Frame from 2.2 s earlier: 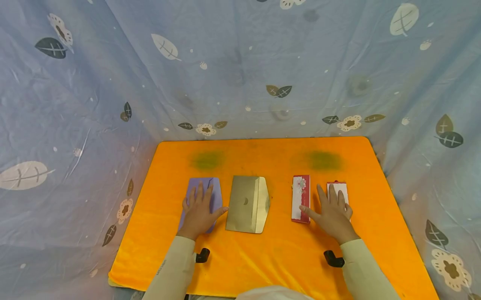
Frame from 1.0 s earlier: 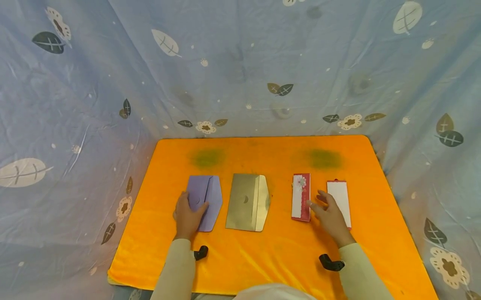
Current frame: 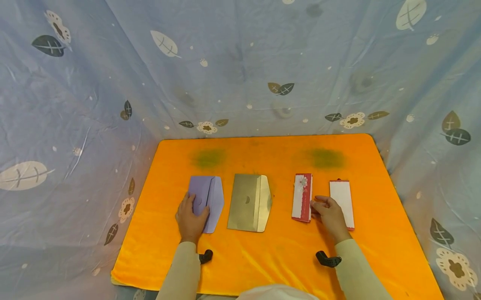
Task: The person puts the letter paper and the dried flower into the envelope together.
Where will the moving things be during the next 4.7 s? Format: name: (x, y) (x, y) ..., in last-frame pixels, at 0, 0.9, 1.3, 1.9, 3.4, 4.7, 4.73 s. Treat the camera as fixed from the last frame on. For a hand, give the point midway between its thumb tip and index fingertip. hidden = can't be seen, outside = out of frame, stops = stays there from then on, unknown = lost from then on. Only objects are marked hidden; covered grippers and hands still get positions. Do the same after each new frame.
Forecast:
red and white letter paper with flower decoration: (302, 197) (300, 198) (300, 198) (298, 195) (287, 197) (276, 201) (276, 201)
right hand: (315, 200) (313, 201) (311, 203) (308, 201) (298, 203) (288, 208) (287, 208)

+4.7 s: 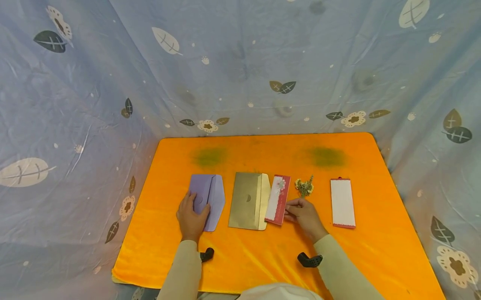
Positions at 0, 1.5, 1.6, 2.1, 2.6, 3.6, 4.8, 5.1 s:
red and white letter paper with flower decoration: (277, 199) (263, 201) (262, 200) (255, 201) (250, 203) (237, 203) (226, 203) (223, 203)
right hand: (288, 206) (274, 208) (273, 207) (267, 208) (260, 210) (247, 208) (235, 208) (232, 208)

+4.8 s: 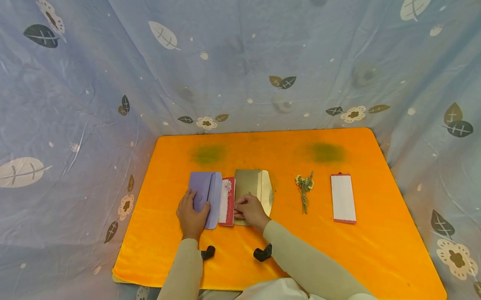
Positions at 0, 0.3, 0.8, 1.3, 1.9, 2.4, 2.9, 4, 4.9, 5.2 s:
red and white letter paper with flower decoration: (227, 201) (224, 201) (221, 200) (218, 199) (215, 199) (213, 200) (211, 200) (210, 198) hidden hidden
right hand: (235, 206) (232, 206) (229, 205) (226, 203) (223, 203) (220, 204) (217, 205) (211, 204) stops

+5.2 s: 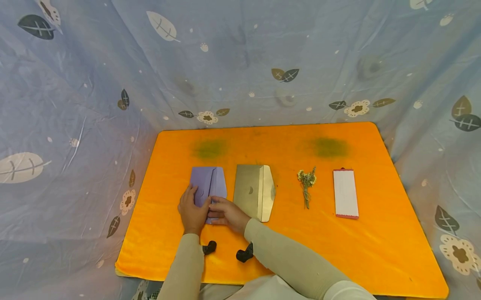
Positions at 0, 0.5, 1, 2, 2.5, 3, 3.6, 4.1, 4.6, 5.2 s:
right hand: (211, 203) (213, 204) (212, 204) (218, 204) (230, 201) (239, 199) (249, 196) (257, 195) (265, 194) (273, 193)

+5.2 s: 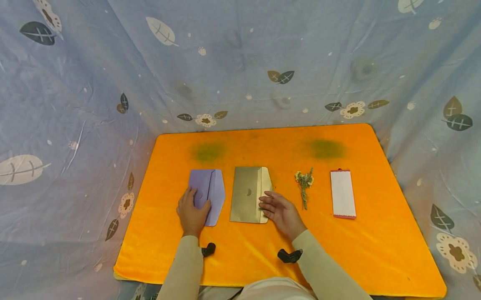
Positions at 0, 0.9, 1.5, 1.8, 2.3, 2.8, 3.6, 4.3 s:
right hand: (270, 194) (283, 187) (300, 180) (308, 177) (317, 177) (318, 178) (310, 177) (311, 179)

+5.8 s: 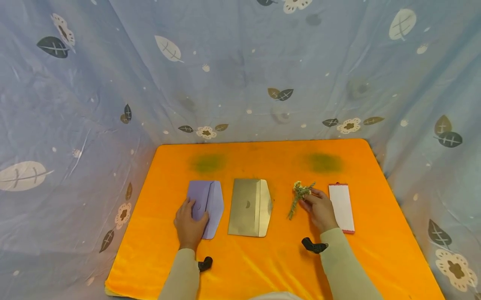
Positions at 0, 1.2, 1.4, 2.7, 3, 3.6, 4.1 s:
dried flower sprig: (300, 196) (270, 194) (266, 193) (238, 194) (233, 195) (227, 195) (222, 197)
right hand: (311, 192) (281, 192) (277, 192) (245, 194) (241, 196) (234, 196) (229, 200)

